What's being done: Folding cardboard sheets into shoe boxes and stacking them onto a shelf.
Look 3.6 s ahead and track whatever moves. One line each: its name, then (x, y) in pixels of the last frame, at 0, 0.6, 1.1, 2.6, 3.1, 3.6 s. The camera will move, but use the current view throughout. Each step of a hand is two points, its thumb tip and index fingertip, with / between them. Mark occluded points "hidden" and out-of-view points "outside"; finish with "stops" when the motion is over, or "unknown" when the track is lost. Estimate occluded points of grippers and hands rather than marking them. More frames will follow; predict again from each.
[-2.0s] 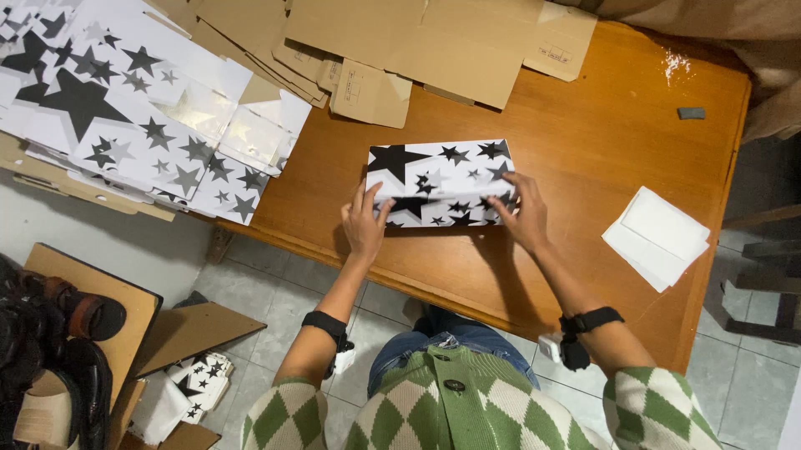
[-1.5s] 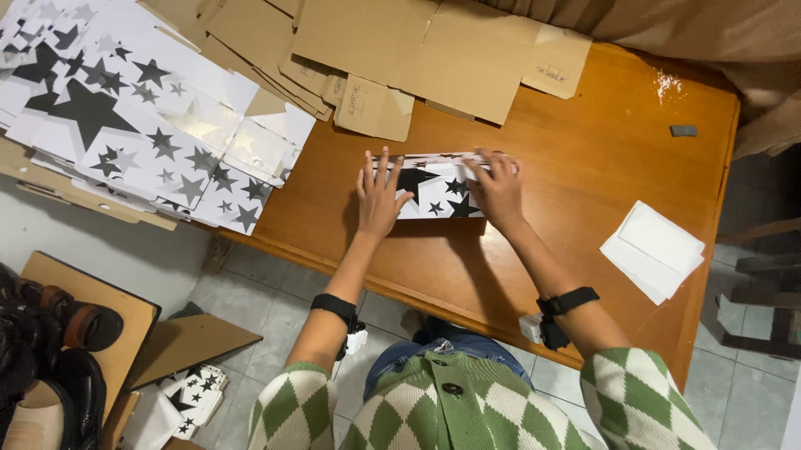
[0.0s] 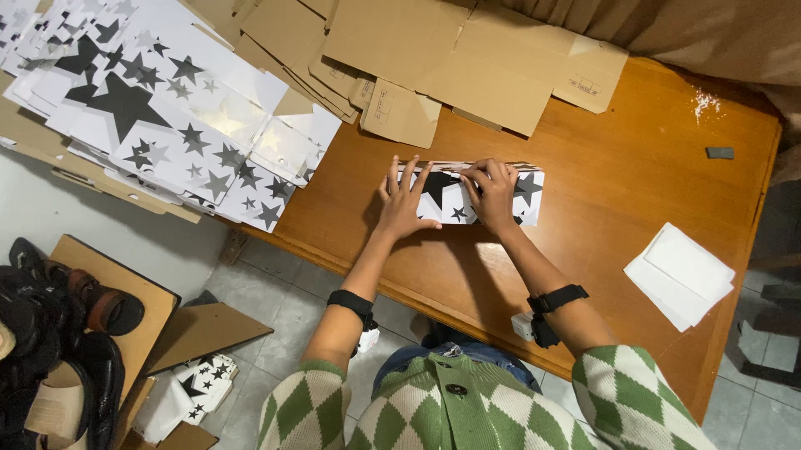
white shoe box with black stars: (466, 193) (467, 194) (465, 201) (448, 223) (446, 238) (369, 311)
left hand: (439, 232)/(430, 164) (440, 232)/(430, 165) (438, 242)/(429, 179) (435, 272)/(406, 241) (449, 300)/(424, 278) (378, 362)/(359, 342)
right hand: (461, 178)/(463, 174) (460, 177)/(465, 175) (461, 187)/(471, 183) (517, 251)/(510, 212) (503, 292)/(489, 247) (431, 356)/(406, 327)

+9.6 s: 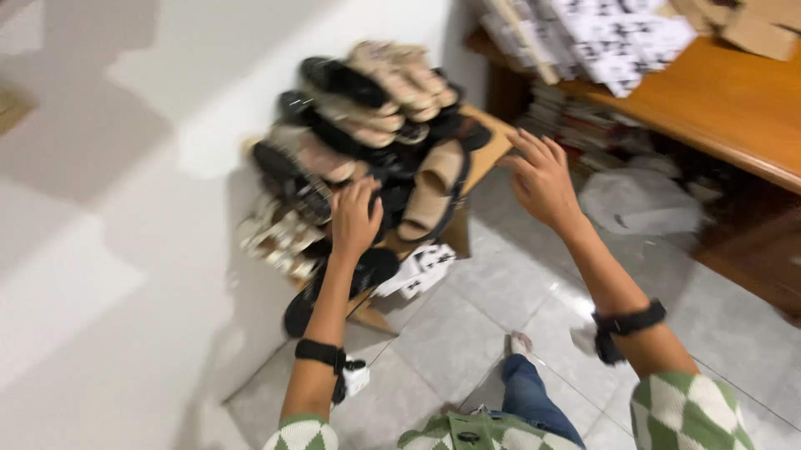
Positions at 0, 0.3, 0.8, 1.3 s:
left hand: (377, 200)/(374, 182) (455, 206)/(459, 194) (539, 160)/(542, 148) (543, 97)/(537, 78)
right hand: (516, 173)/(503, 162) (680, 214)/(670, 201) (703, 151)/(703, 131) (605, 77)/(604, 57)

